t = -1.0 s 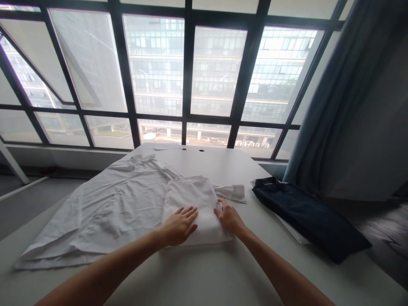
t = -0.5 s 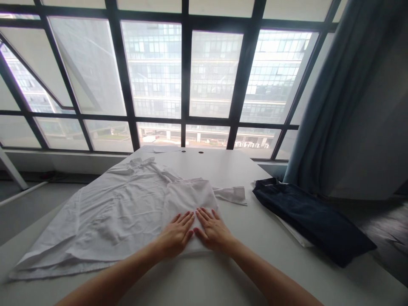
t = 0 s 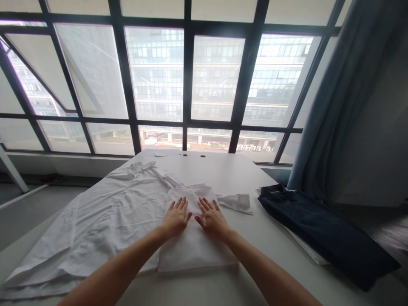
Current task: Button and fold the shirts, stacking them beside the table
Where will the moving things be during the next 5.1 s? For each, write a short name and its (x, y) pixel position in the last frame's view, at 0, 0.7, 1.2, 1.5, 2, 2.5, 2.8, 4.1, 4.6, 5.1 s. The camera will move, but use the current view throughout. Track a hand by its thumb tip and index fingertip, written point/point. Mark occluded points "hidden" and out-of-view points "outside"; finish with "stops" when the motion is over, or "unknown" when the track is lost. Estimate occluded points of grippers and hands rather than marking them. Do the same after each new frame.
folded white garment: (194, 225) (194, 225) (194, 225) (194, 225) (197, 245) (259, 224) (313, 200) (319, 231) stops
white long-sleeved button shirt: (107, 226) (107, 226) (107, 226) (107, 226) (107, 226) (107, 226) (107, 226) (112, 227) (131, 228) (180, 230)
left hand: (188, 215)/(187, 204) (180, 197)/(176, 191) (192, 259)/(194, 235) (175, 250)/(175, 231) (173, 248)/(176, 236) (172, 246)/(177, 232) (172, 246)/(177, 232) (158, 263)/(152, 265) (187, 259)/(184, 260) (240, 272)/(239, 277)
right hand: (197, 218)/(199, 204) (201, 197)/(204, 189) (202, 246)/(202, 226) (216, 237)/(224, 223) (214, 210)/(214, 216) (256, 184)/(254, 184) (309, 155)/(306, 161) (235, 198)/(237, 196) (266, 161)/(265, 161) (284, 177)/(290, 177)

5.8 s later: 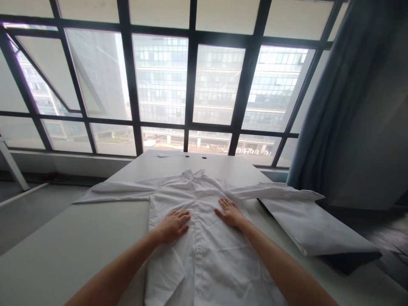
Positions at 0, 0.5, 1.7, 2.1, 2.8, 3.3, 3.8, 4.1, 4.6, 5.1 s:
white long-sleeved button shirt: (194, 232) (200, 230) (203, 235) (202, 236) (201, 237) (198, 228) stops
left hand: (187, 226)/(192, 218) (172, 233)/(160, 244) outside/(226, 277) (213, 300)/(209, 299) (189, 230)/(192, 217) (214, 278)/(221, 258) (197, 194)/(194, 198) (195, 197)/(193, 200) (196, 198)/(195, 201) (200, 196)/(197, 199)

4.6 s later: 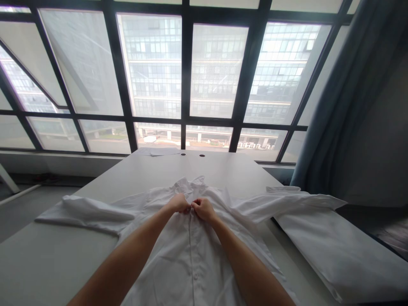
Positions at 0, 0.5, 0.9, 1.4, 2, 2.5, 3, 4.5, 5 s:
white long-sleeved button shirt: (192, 245) (193, 245) (193, 247) (193, 252) (193, 253) (193, 252) (195, 271) (191, 248) (191, 251)
left hand: (189, 208)/(187, 212) (193, 206)/(190, 210) (191, 202)/(191, 207) (192, 203)/(193, 208) (191, 202)/(191, 209) (186, 203)/(186, 201) (186, 220)/(186, 212) (188, 187)/(184, 189) (177, 191)/(177, 192)
right hand: (192, 204)/(191, 209) (193, 204)/(192, 206) (193, 201)/(194, 205) (192, 204)/(193, 205) (191, 204)/(193, 208) (198, 201)/(198, 201) (205, 216)/(207, 212) (191, 197)/(190, 196) (191, 208)/(188, 208)

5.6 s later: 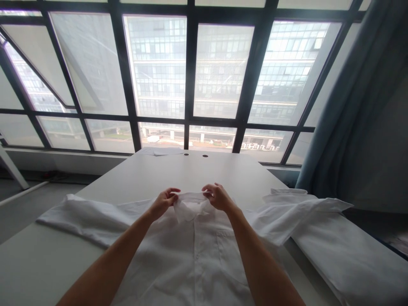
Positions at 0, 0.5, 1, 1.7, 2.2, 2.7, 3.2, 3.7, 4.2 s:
left hand: (181, 196)/(181, 193) (182, 200)/(179, 198) (178, 194)/(178, 190) (180, 193)/(179, 193) (180, 200)/(178, 191) (184, 200)/(180, 207) (176, 200)/(177, 203) (170, 196)/(171, 200) (170, 196)/(171, 201)
right hand: (205, 193)/(202, 192) (210, 188)/(211, 185) (214, 187)/(214, 184) (217, 187)/(216, 184) (218, 185)/(218, 183) unknown

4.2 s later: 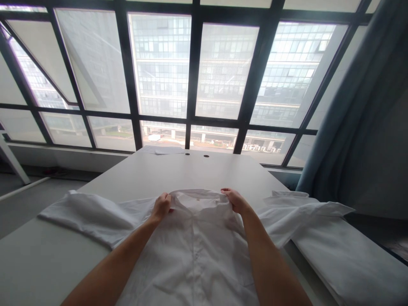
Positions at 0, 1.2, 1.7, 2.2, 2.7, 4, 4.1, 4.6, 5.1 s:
left hand: (170, 196)/(172, 201) (189, 189)/(190, 191) (187, 183)/(186, 185) (184, 191)/(191, 186) (186, 210)/(186, 211) unknown
right hand: (219, 190)/(220, 191) (215, 189)/(215, 196) (211, 197)/(219, 200) (209, 196)/(204, 195) (205, 195)/(198, 190) (198, 201)/(196, 201) (198, 201)/(196, 200) (199, 201)/(198, 204) (199, 201)/(198, 203)

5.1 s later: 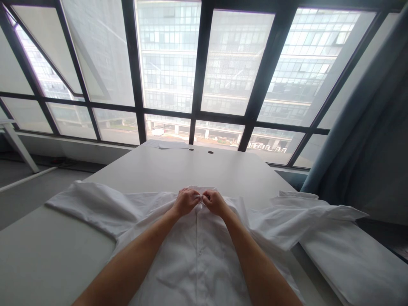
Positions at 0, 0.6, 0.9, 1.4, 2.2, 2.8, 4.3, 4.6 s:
white long-sleeved button shirt: (198, 251) (199, 250) (198, 250) (197, 249) (196, 243) (197, 235) (193, 235) (193, 235)
left hand: (201, 197)/(201, 197) (199, 196)/(200, 197) (199, 196)/(200, 196) (196, 191)/(195, 188) (189, 191)/(191, 191) (192, 182)/(191, 177) (180, 189)/(182, 184) (194, 214)/(194, 201)
right hand: (203, 197)/(201, 200) (203, 195)/(201, 198) (203, 197)/(201, 200) (207, 195)/(205, 192) (217, 192)/(212, 188) (219, 181)/(216, 178) (214, 193)/(214, 187) (206, 209)/(210, 198)

